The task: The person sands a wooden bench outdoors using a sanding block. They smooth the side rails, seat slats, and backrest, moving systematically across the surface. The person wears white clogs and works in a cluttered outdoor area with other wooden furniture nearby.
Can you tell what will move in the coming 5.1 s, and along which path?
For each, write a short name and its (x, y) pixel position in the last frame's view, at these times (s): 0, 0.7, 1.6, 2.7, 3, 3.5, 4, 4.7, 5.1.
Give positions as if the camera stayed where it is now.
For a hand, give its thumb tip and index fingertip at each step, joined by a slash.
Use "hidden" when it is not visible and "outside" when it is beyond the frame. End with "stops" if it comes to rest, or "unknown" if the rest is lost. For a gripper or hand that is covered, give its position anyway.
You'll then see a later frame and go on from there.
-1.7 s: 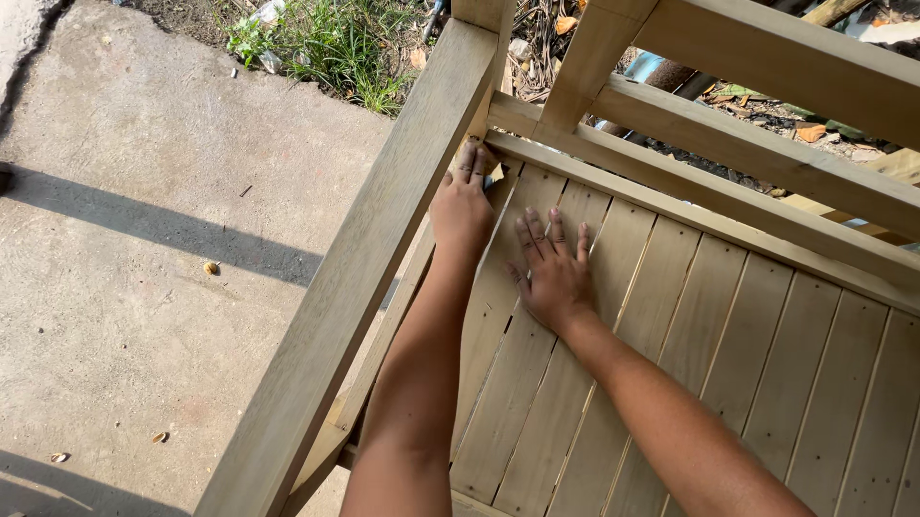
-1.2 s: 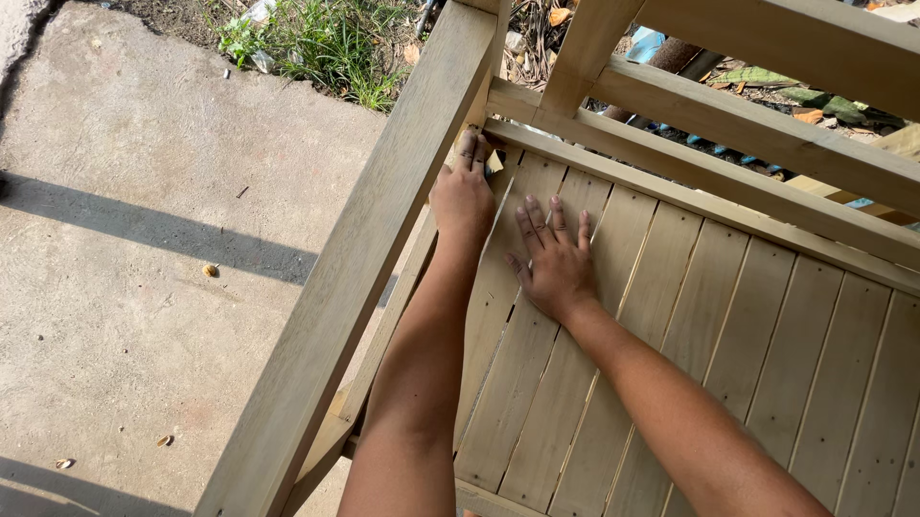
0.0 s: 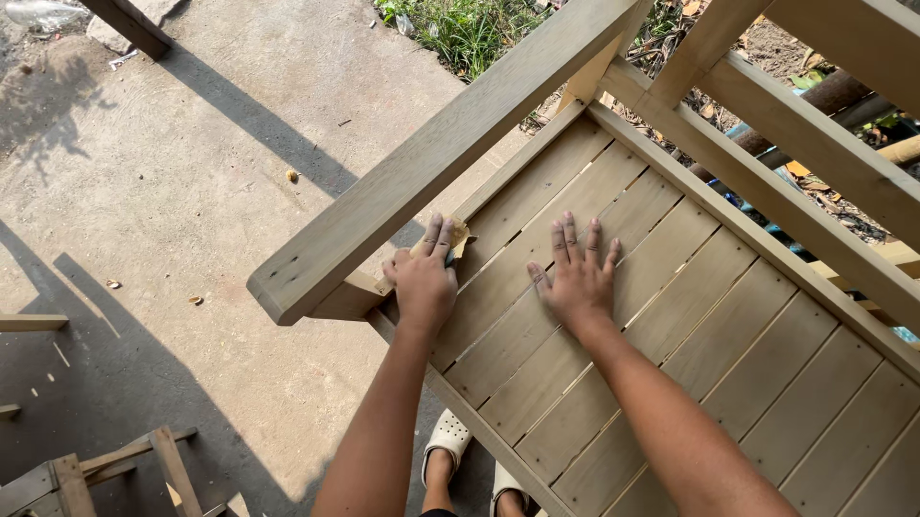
tan and black sandpaper sheet: (451, 240) (460, 233) (441, 243) (439, 299) (485, 252) (507, 244) (426, 264) (422, 257) (467, 217)
left hand: (449, 270)/(453, 221) (461, 257)/(458, 212) (442, 275)/(446, 222) (474, 322)/(466, 267) (506, 292)/(522, 241) (537, 271)/(537, 236) (428, 277)/(410, 249) (425, 278)/(414, 245) (461, 245)/(455, 209)
right hand: (531, 267)/(559, 221) (530, 263)/(558, 218) (531, 263)/(558, 218) (559, 325)/(569, 280) stops

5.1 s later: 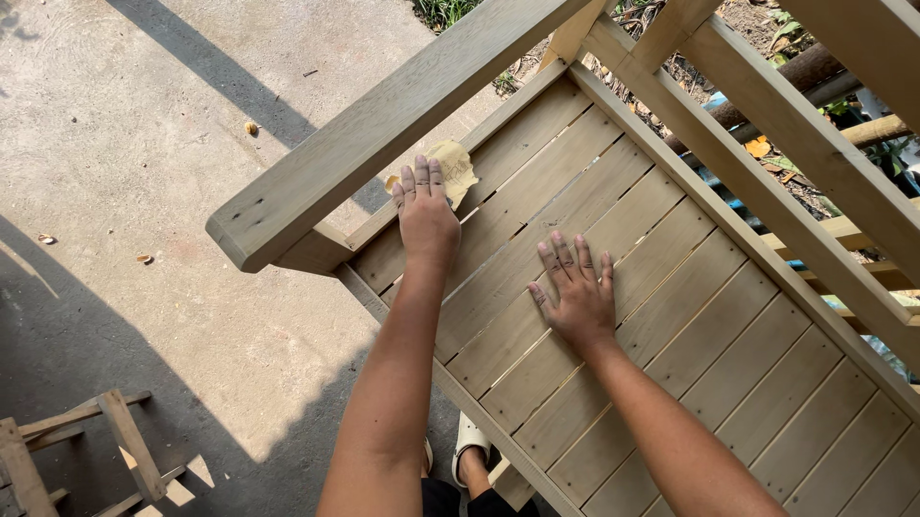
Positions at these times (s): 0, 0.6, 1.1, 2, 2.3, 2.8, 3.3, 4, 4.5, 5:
tan and black sandpaper sheet: (440, 175) (413, 203) (388, 216) (433, 211) (513, 151) (523, 146) (490, 163) (283, 210) outside (563, 39)
left hand: (434, 203)/(428, 166) (410, 228)/(412, 197) (388, 236)/(383, 203) (418, 237)/(424, 204) (496, 172)/(499, 143) (510, 158)/(518, 126) (476, 179)/(483, 138) (309, 270)/(333, 215) (588, 36)/outside (563, 94)/(590, 54)
right hand: (532, 286)/(543, 244) (532, 285)/(542, 242) (531, 285)/(541, 243) (526, 209)/(543, 166) (525, 210)/(542, 167) (521, 212)/(539, 170) (517, 213)/(535, 170) (488, 234)/(494, 204) (518, 194)/(526, 167) (553, 137)/(573, 113)

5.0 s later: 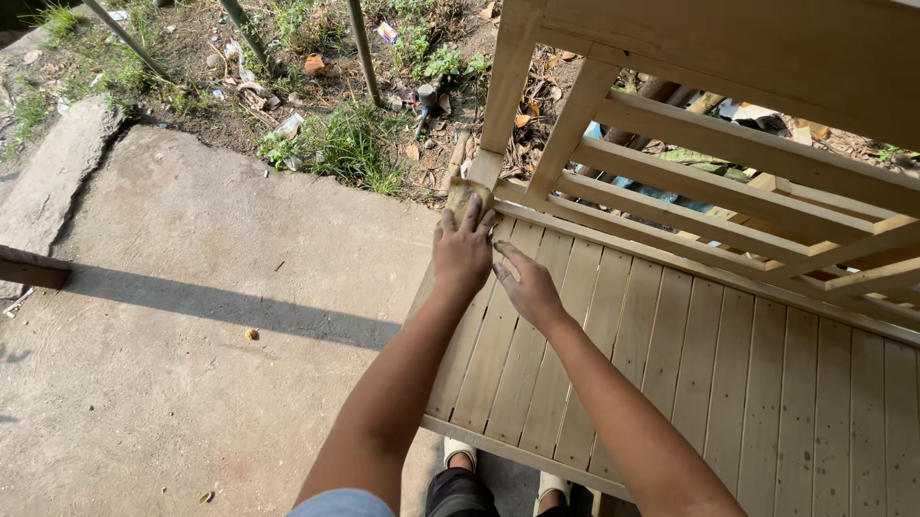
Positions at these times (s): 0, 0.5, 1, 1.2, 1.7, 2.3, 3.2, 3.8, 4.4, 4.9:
tan and black sandpaper sheet: (470, 205) (467, 215) (509, 230) (546, 189) (480, 167) (468, 200) (477, 174) (463, 220) (483, 167) (484, 167)
left hand: (487, 236)/(490, 205) (485, 241)/(490, 212) (501, 192)/(506, 192) (461, 205)/(439, 197) (449, 224)/(443, 247) (447, 226)/(439, 247) (442, 225)/(435, 245) (438, 226)/(432, 241) (432, 225)/(430, 237) (433, 223)/(430, 232)
right hand: (496, 266)/(499, 243) (523, 270)/(528, 249) (522, 226)/(509, 217) (533, 188)/(530, 186) (475, 193)/(475, 166) (475, 213)/(463, 196) (474, 216)/(462, 197) (465, 235)/(452, 214) (477, 197)/(472, 174) (460, 191)/(461, 169)

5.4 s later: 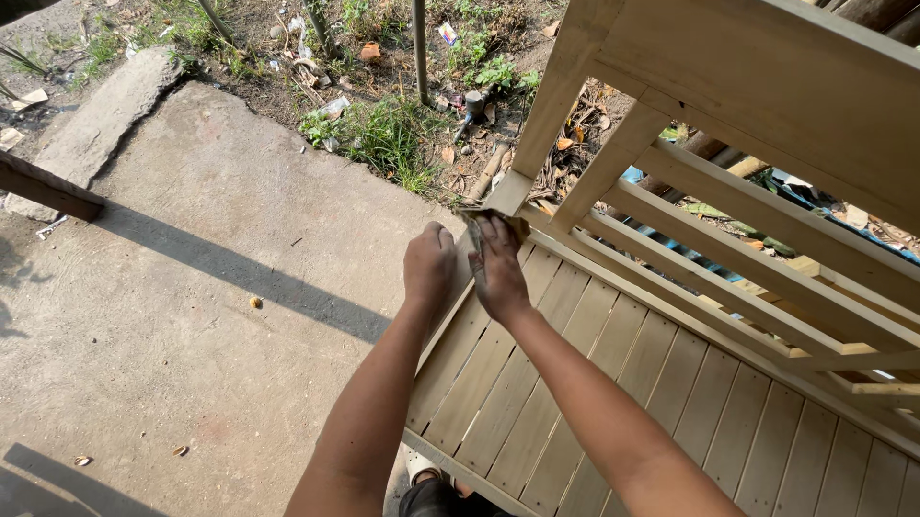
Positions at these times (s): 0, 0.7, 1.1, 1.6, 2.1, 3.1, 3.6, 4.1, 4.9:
tan and black sandpaper sheet: (492, 225) (444, 305) (471, 268) (453, 300) (427, 330) (396, 380) (381, 390) (239, 374) (327, 326)
left hand: (446, 232)/(446, 237) (413, 258)/(435, 269) (427, 276)/(444, 273) (417, 272)/(443, 282) (397, 304)/(416, 320) (369, 332)/(385, 315) (332, 371)/(393, 352) (260, 396)/(278, 386) (363, 352)/(373, 342)
right hand: (472, 251)/(477, 222) (434, 328)/(438, 299) (463, 290)/(461, 265) (436, 321)/(434, 295) (406, 363)/(412, 329) (376, 413)/(376, 376) (409, 370)/(386, 375) (364, 399)/(362, 358) (390, 347)/(380, 328)

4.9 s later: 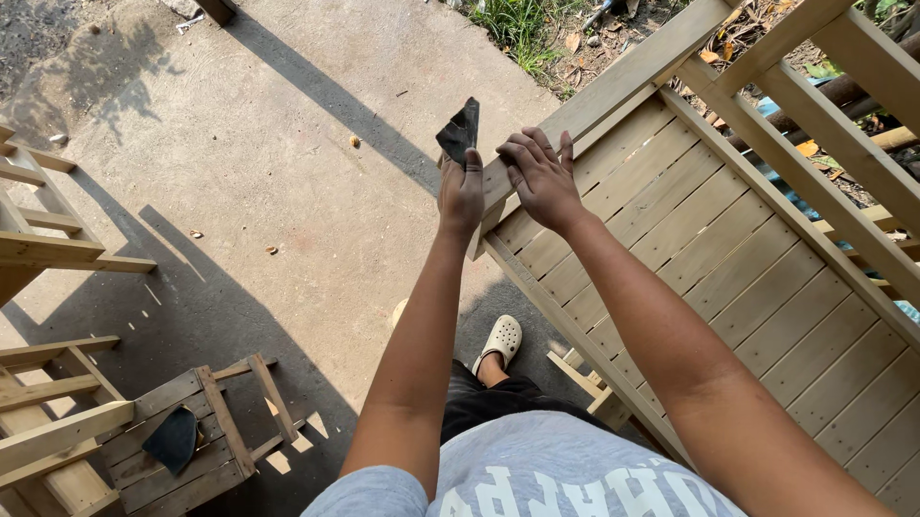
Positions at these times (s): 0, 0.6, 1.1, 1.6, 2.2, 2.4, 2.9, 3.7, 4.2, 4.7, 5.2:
tan and black sandpaper sheet: (459, 134) (483, 152) (470, 132) (488, 161) (449, 130) (478, 152) (454, 130) (438, 172) (430, 174) (438, 183) (427, 167)
left hand: (487, 164)/(492, 166) (503, 162)/(491, 133) (503, 159)/(490, 126) (506, 166)/(489, 132) (490, 150)/(467, 128) (504, 156)/(490, 123) (470, 134)/(463, 129) (444, 180)/(468, 175) (434, 182)/(464, 174) (443, 177)/(462, 164) (433, 167)/(460, 165)
right hand: (511, 171)/(503, 152) (501, 168)/(505, 136) (506, 169)/(504, 148) (502, 174)/(500, 135) (503, 168)/(498, 144) (496, 164)/(503, 128) (505, 168)/(503, 142) stops

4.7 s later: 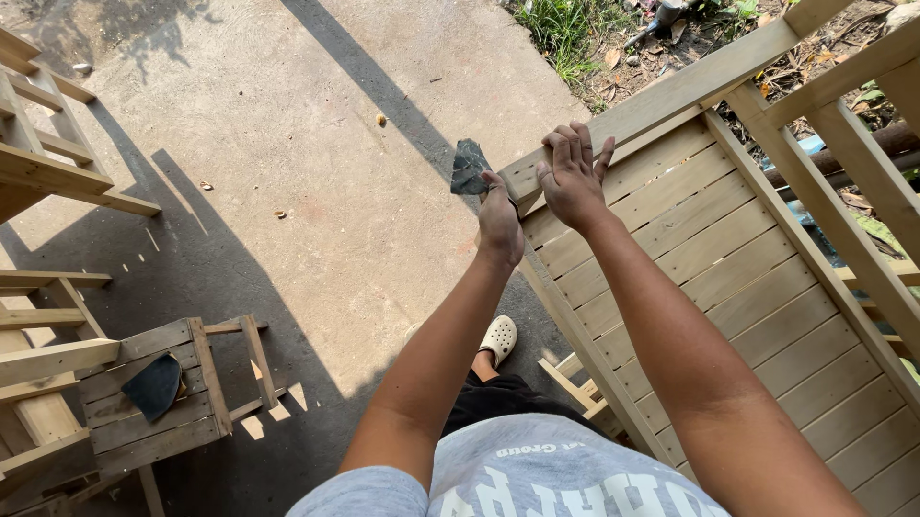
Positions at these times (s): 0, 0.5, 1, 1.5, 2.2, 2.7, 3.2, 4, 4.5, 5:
tan and black sandpaper sheet: (470, 169) (463, 151) (468, 201) (462, 184) (469, 153) (479, 157) (485, 169) (500, 160) (492, 183) (514, 174)
left hand: (478, 163)/(497, 155) (470, 151)/(494, 155) (479, 190)/(507, 176) (471, 194)/(503, 187) (506, 181)/(502, 180) (516, 179)/(487, 156) (518, 187)/(496, 157) (535, 185)/(528, 163) (519, 192)/(523, 174) (532, 211)/(542, 179)
right hand: (538, 166)/(543, 142) (539, 169)/(543, 144) (542, 181)/(543, 157) (540, 181)/(540, 158) (534, 185)/(535, 159) (537, 185)/(534, 158) (534, 186)/(534, 159) (530, 172)/(543, 133) (526, 178)/(540, 136) (562, 181)/(546, 165)

